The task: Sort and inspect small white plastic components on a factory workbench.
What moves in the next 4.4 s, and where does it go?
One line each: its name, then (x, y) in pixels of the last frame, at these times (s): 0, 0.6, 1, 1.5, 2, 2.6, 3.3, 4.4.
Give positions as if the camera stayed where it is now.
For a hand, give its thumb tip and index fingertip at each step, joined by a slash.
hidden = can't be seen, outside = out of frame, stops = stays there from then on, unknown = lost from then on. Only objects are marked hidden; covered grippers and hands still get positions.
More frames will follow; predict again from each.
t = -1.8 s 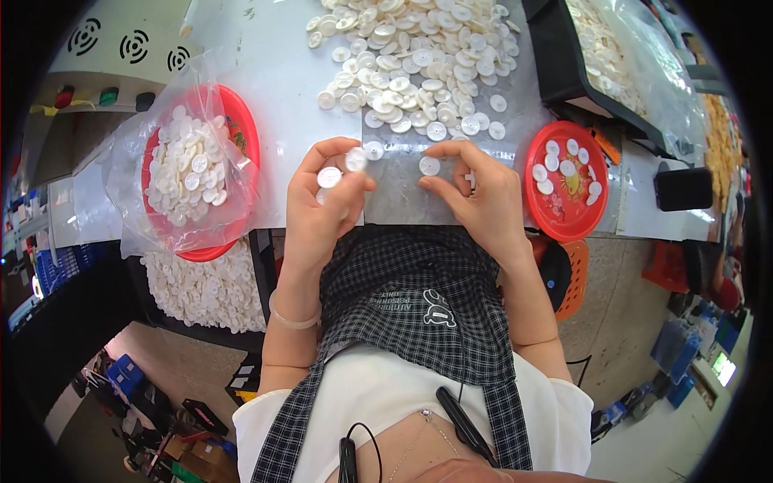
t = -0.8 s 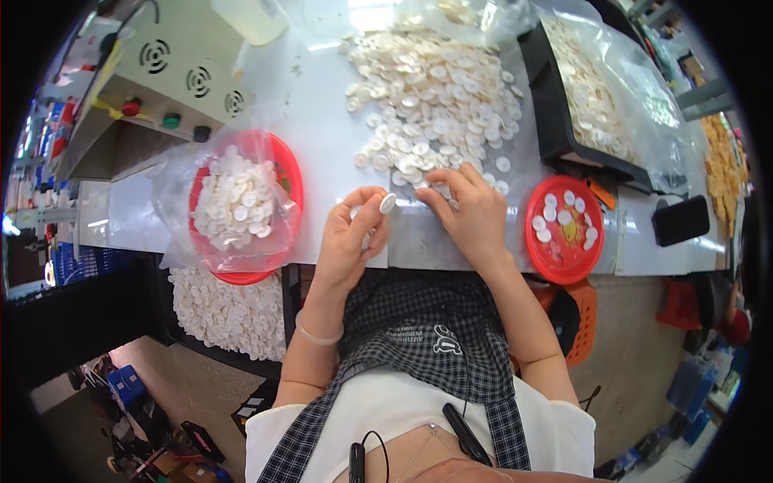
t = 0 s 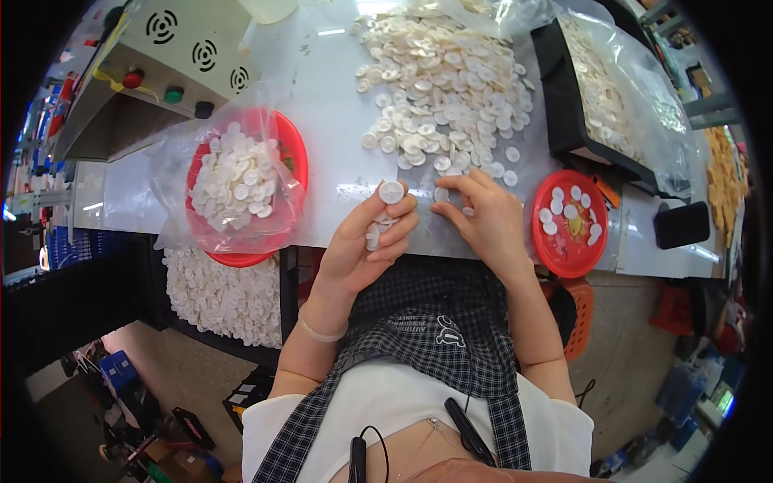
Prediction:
handful of white plastic discs: (378, 231) (393, 236) (377, 221) (385, 232) (411, 196) (419, 195) (404, 227) (405, 230)
handful of white plastic discs: (467, 210) (480, 216) (481, 220) (503, 223) (523, 225) (507, 225) (483, 227) (490, 236)
white plastic disc: (390, 192) (402, 202) hidden hidden hidden hidden hidden hidden
white plastic disc: (441, 194) (456, 204) (453, 211) (491, 214) hidden hidden hidden hidden
white plastic disc: (442, 163) (442, 163) (442, 163) (442, 163) (442, 163) (453, 184) (432, 223) (429, 224)
white plastic disc: (510, 178) (510, 178) (510, 178) (510, 178) (486, 202) (482, 199) (457, 210) (460, 221)
left hand: (381, 189)/(399, 194) (392, 197)/(412, 203) (368, 179)/(391, 196) (389, 187)/(413, 194) (448, 198)/(439, 173) (457, 197)/(446, 179) (443, 241)/(428, 211) (446, 244)/(436, 217)
right hand: (437, 210)/(445, 187) (456, 210)/(450, 196) (438, 232)/(448, 199) (470, 227)/(470, 203) (499, 212)/(506, 190) (482, 215)/(491, 194) (451, 225)/(468, 204) (456, 238)/(463, 211)

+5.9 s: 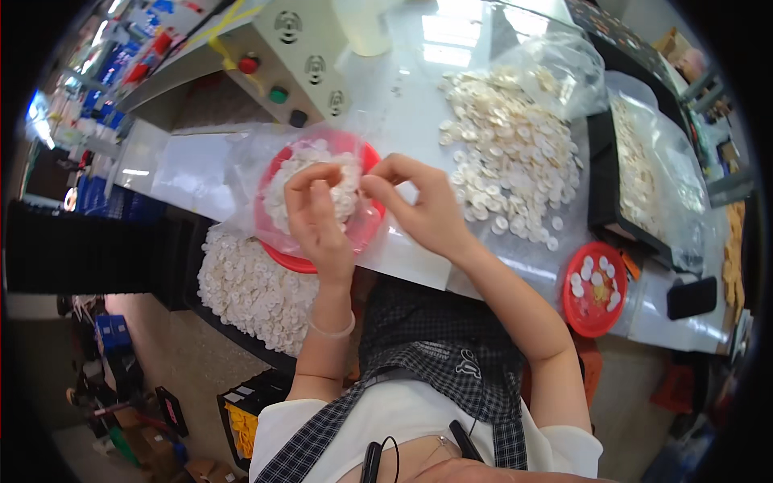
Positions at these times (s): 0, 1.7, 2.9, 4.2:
white plastic disc: hidden (476, 247) (475, 273) (460, 238)
white plastic disc: hidden (505, 254) (537, 269) hidden
left hand: (308, 187)/(319, 169) (479, 262)/(474, 239) (470, 280)/(474, 270) (489, 233)/(480, 230)
right hand: (369, 184)/(370, 188) (500, 271)/(508, 242) (520, 267)/(517, 255) (531, 250)/(513, 255)

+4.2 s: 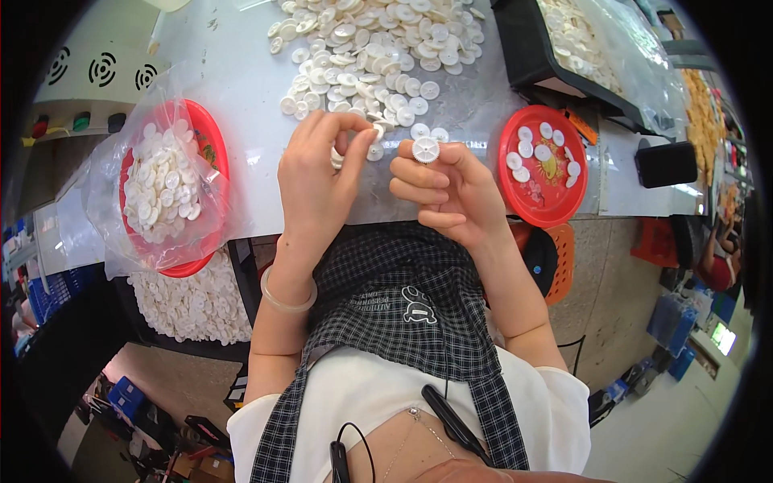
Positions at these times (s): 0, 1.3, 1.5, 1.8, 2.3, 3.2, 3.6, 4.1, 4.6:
white plastic disc: (337, 157) (254, 183) hidden hidden hidden hidden hidden hidden hidden
white plastic disc: hidden (374, 153) (374, 159) (410, 142) (411, 144) hidden hidden hidden hidden
white plastic disc: (341, 151) (341, 151) (341, 152) (335, 155) (325, 161) (320, 154) (424, 150) (538, 161) (538, 161)
white plastic disc: hidden hidden hidden hidden (436, 136) (436, 136) (436, 136) (422, 130) (400, 148)
left hand: (374, 136)/(362, 136) (231, 161)/(250, 164) (325, 159)/(325, 155) (349, 151)/(340, 145) (308, 149)/(338, 159) (308, 154)/(326, 152) (532, 165)/(524, 152) (325, 137)/(329, 125) (327, 150)/(322, 138)
right hand: (440, 143)/(413, 158) (384, 163)/(385, 150) (380, 163)/(385, 152) (417, 135)/(405, 136) (418, 135)/(402, 151) (411, 153)/(400, 174) (392, 246)/(387, 233) (423, 144)/(427, 130) (408, 150)/(425, 141)

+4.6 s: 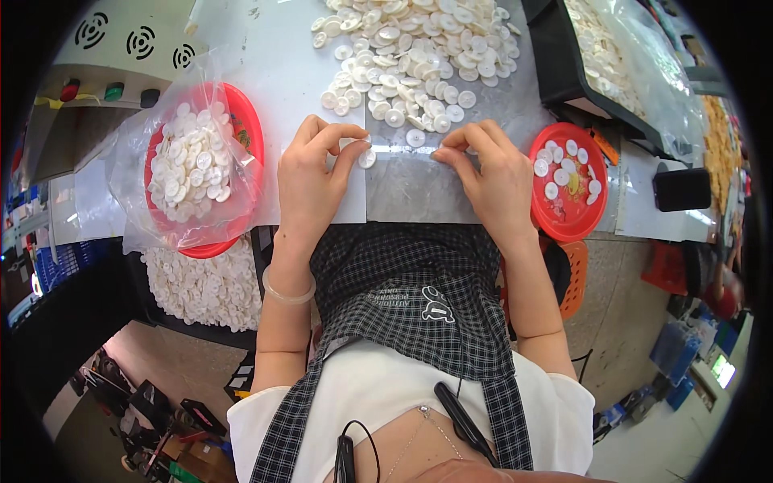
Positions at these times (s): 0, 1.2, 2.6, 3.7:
white plastic disc: (437, 151) (453, 154) hidden hidden
white plastic disc: (366, 158) (366, 158) (407, 183) (555, 143)
white plastic disc: (365, 139) (318, 185) (371, 186) hidden
white plastic disc: hidden (475, 145) (456, 155) (580, 194)
left hand: (362, 147)/(359, 135) (295, 140)/(322, 154) (424, 200)/(403, 170) (558, 160)/(559, 127)
right hand: (441, 155)/(458, 148) (454, 135)/(438, 167) (463, 152)/(459, 153) (599, 195)/(573, 186)

